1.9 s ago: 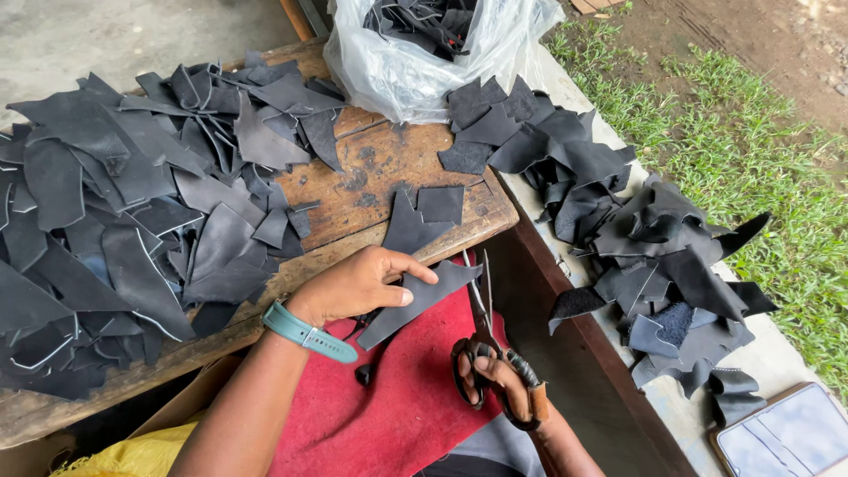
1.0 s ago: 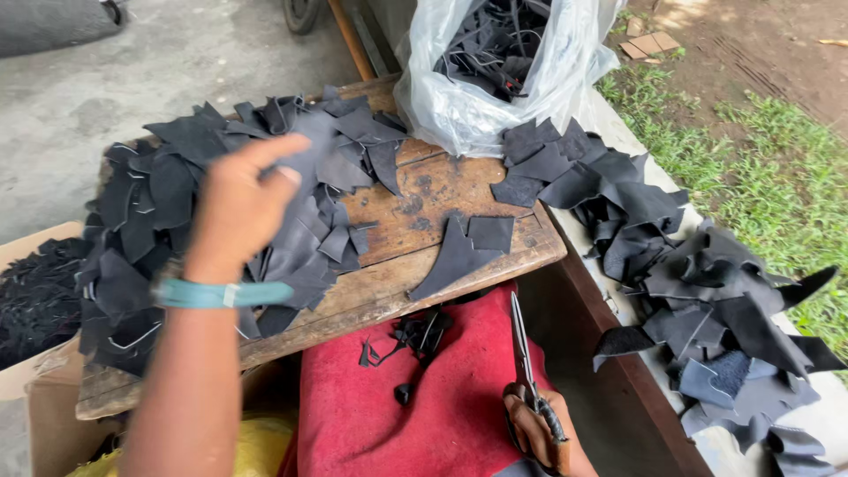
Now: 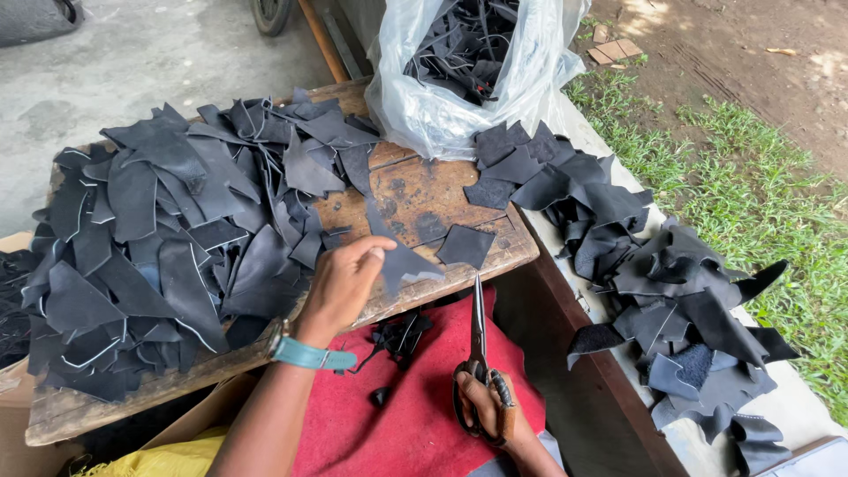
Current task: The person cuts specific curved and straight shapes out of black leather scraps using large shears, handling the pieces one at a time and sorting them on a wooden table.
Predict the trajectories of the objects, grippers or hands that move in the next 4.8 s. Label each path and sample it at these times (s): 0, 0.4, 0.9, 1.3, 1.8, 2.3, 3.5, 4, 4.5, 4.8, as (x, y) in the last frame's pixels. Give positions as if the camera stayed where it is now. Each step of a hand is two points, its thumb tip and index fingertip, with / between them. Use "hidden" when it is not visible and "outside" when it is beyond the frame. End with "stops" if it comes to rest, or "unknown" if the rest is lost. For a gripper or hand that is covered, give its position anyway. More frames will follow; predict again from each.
large metal shears: (478, 360) (476, 360) (437, 380) (444, 370) (467, 348) (465, 331) (445, 378) (449, 383) (461, 362) (463, 365)
curved triangular black leather piece: (398, 258) (382, 272) (374, 265) (398, 286) (404, 303) (399, 308) (405, 303) (403, 312) (431, 328) (435, 333)
left hand: (381, 254)/(390, 252) (367, 281)/(359, 240) (380, 280)/(369, 267) (403, 304)/(393, 285) (402, 317)/(395, 301) (416, 333)/(416, 307) (420, 331)/(415, 291) (406, 323)/(406, 289) (433, 341)/(433, 296) (437, 337)/(440, 294)
right hand: (462, 373)/(467, 398) (457, 374)/(466, 400) (421, 403)/(420, 416) (426, 384)/(435, 410) (447, 361)/(454, 384) (442, 353)/(438, 364) (435, 399)/(438, 408) (439, 407)/(435, 424) (437, 374)/(442, 383) (441, 374)/(445, 391)

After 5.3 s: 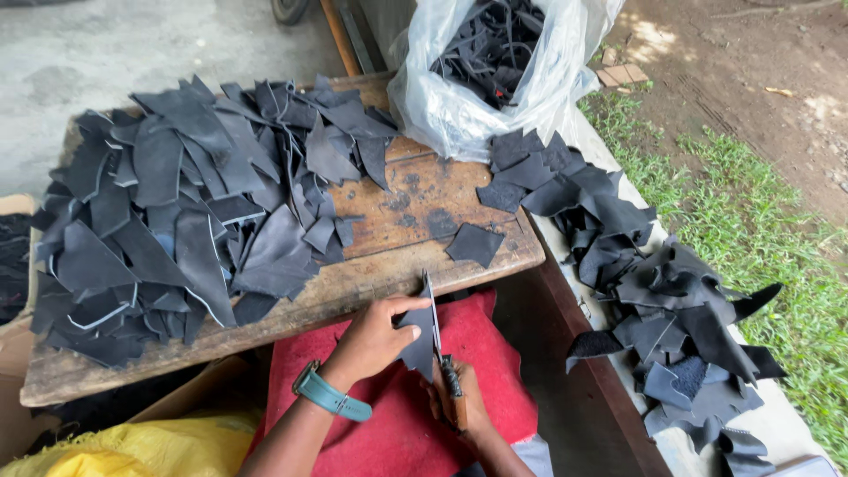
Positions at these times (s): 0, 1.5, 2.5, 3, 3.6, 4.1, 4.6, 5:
large metal shears: (441, 358) (446, 355) (396, 376) (390, 408) (395, 417) (421, 435) (421, 435) (407, 389)
curved triangular black leather piece: (419, 334) (425, 332) (324, 196) stops
left hand: (412, 333)/(427, 304) (422, 326)/(426, 288) (358, 385)/(319, 297) (394, 362)/(401, 337) (387, 356)/(376, 363) (421, 398)/(443, 364) (426, 421)/(453, 351) (400, 351)/(407, 353)
right hand: (429, 356)/(427, 379) (426, 363)/(432, 387) (405, 392)/(428, 302) (397, 399)/(417, 305) (397, 413)/(397, 325) (434, 432)/(418, 387) (425, 429)/(417, 383) (402, 415)/(420, 370)

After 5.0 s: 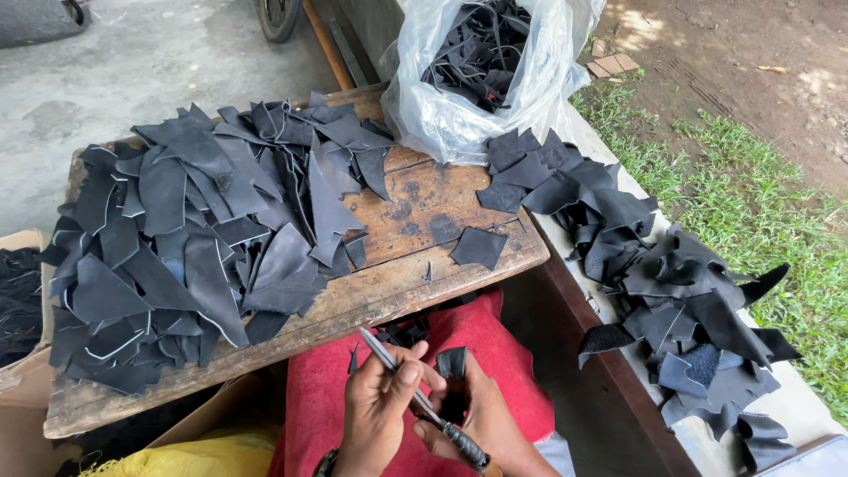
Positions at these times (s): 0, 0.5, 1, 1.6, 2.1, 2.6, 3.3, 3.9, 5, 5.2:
large metal shears: (424, 403) (438, 390) (399, 403) (422, 401) (425, 399) (419, 406) (505, 335) (542, 316) (465, 359) (455, 379)
small square black leather piece: (478, 248) (478, 248) (478, 248) (478, 248) (478, 248) (478, 248) (478, 248) (474, 259) (376, 298) (379, 296)
left hand: (414, 366)/(421, 367) (442, 345)/(446, 356) (443, 371)/(433, 346) (448, 375)/(435, 371) (444, 376)/(435, 363) (436, 341)/(437, 337) (474, 249)/(467, 210) (474, 257)/(465, 245) (384, 308)/(379, 285) (391, 310)/(385, 283)
right hand: (421, 430)/(435, 382) (414, 433)/(427, 378) (451, 435)/(439, 337) (439, 412)/(443, 332) (441, 414)/(452, 328) (412, 443)/(417, 421) (471, 343)/(479, 359) (533, 328)/(526, 355) (441, 374)/(457, 391) (432, 399)/(445, 411)

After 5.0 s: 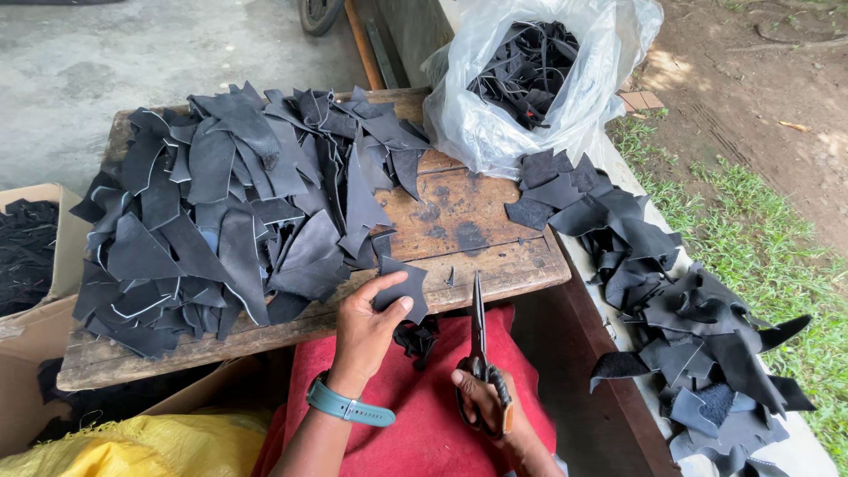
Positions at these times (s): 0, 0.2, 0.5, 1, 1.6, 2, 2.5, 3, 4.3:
large metal shears: (478, 360) (466, 379) (456, 373) (466, 368) (492, 345) (509, 337) (507, 338) (515, 330) (507, 347)
small square black leather piece: (401, 288) (404, 286) (426, 295) (436, 296) (384, 201) (294, 118) stops
small jagged black leather piece: (529, 213) (529, 213) (529, 213) (529, 213) (529, 213) (529, 213) (529, 213) (529, 213) (517, 229)
left hand: (410, 299)/(407, 275) (416, 302)/(413, 274) (440, 310)/(436, 281) (456, 311)/(451, 284) (405, 206)/(392, 171) (452, 312)/(446, 294) (487, 367)/(495, 352) (494, 342)/(498, 332) (495, 239)/(505, 234)
right hand: (454, 372)/(467, 391) (442, 396)/(452, 410) (440, 400)/(441, 387) (448, 382)/(457, 396) (472, 355)/(476, 373) (499, 361)/(500, 380) (506, 358)/(486, 380) (503, 355)/(494, 375) (481, 360)/(479, 368)

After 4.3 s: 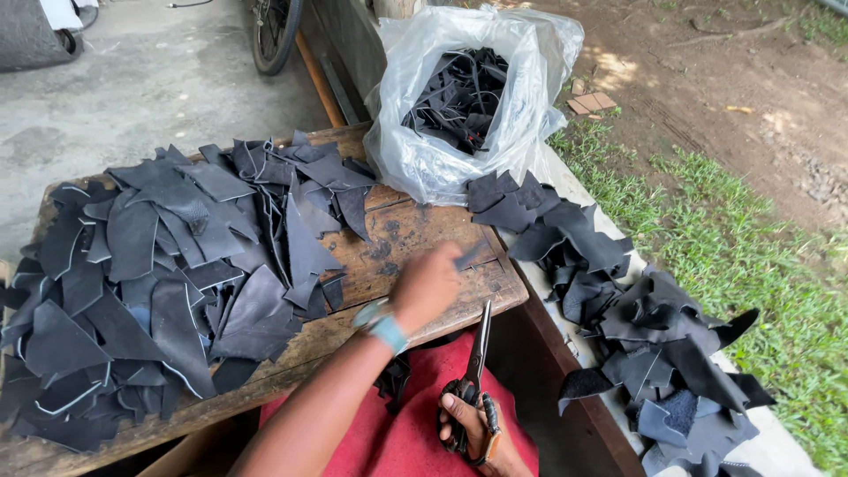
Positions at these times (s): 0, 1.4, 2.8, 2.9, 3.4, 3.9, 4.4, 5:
large metal shears: (472, 379) (431, 405) (462, 391) (465, 386) (486, 379) (479, 375) (478, 382) (430, 405)
small jagged black leather piece: (469, 254) (395, 323) (302, 201) (254, 162) (231, 181) stops
small pointed black leather piece: (505, 213) (505, 213) (505, 213) (505, 213) (505, 213) (510, 210) (426, 248) (396, 298)
left hand: (444, 270)/(455, 263) (398, 344)/(393, 307) (326, 224)/(313, 178) (273, 188)/(245, 141) (430, 331)/(424, 302) (507, 218)/(497, 205) (431, 263)/(414, 215) (404, 329)/(396, 294)
right hand: (445, 397)/(445, 404) (418, 429)/(420, 425) (446, 403)/(454, 432) (449, 401)/(454, 428) (467, 395)/(469, 416) (467, 390)/(469, 411) (460, 392)/(463, 417) (414, 431)/(414, 426)

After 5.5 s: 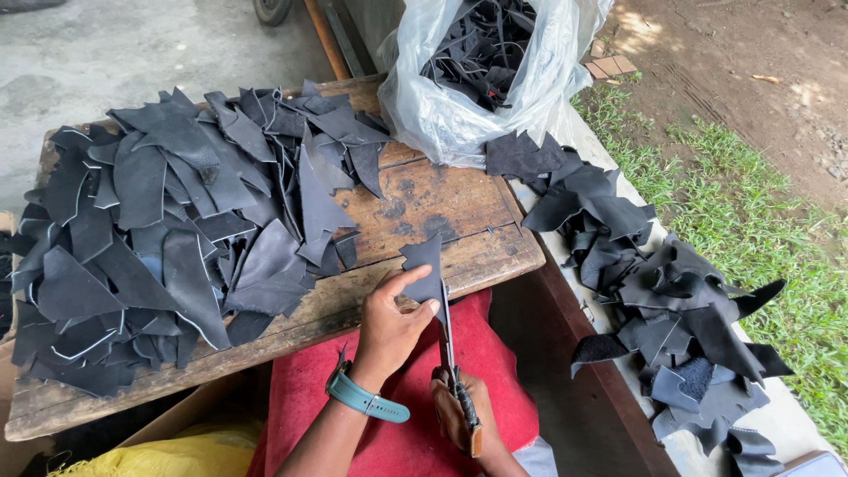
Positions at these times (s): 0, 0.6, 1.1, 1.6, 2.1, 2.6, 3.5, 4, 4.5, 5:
large metal shears: (452, 371) (461, 369) (475, 364) (482, 361) (485, 350) (482, 347) (475, 355) (472, 364) (449, 368) (442, 373)
small pointed black leather piece: (424, 270) (442, 306) (458, 319) (359, 235) (249, 142) stops
notched black leather piece: (509, 155) (509, 155) (509, 155) (509, 155) (518, 162) (462, 206) (410, 240) (403, 249) (414, 286) (423, 284)
curved black leather scrap: (542, 160) (542, 160) (542, 160) (542, 160) (546, 169) (479, 209) (423, 229) stops
left hand: (432, 302)/(428, 270) (447, 311)/(445, 275) (465, 328)/(463, 297) (271, 130)/(234, 79) (500, 158)/(488, 160) (443, 232)/(434, 216) (397, 229)/(387, 227) (384, 254)/(370, 231) (409, 299)/(389, 246) (415, 300)/(417, 261)
right hand: (433, 382)/(437, 399) (442, 374)/(445, 390) (451, 369)/(450, 384) (464, 365)/(467, 389) (471, 362)/(473, 375) (466, 359)/(466, 381) (458, 366)/(462, 393) (455, 373)/(458, 397) (431, 384)/(436, 407) (421, 385)/(425, 391)

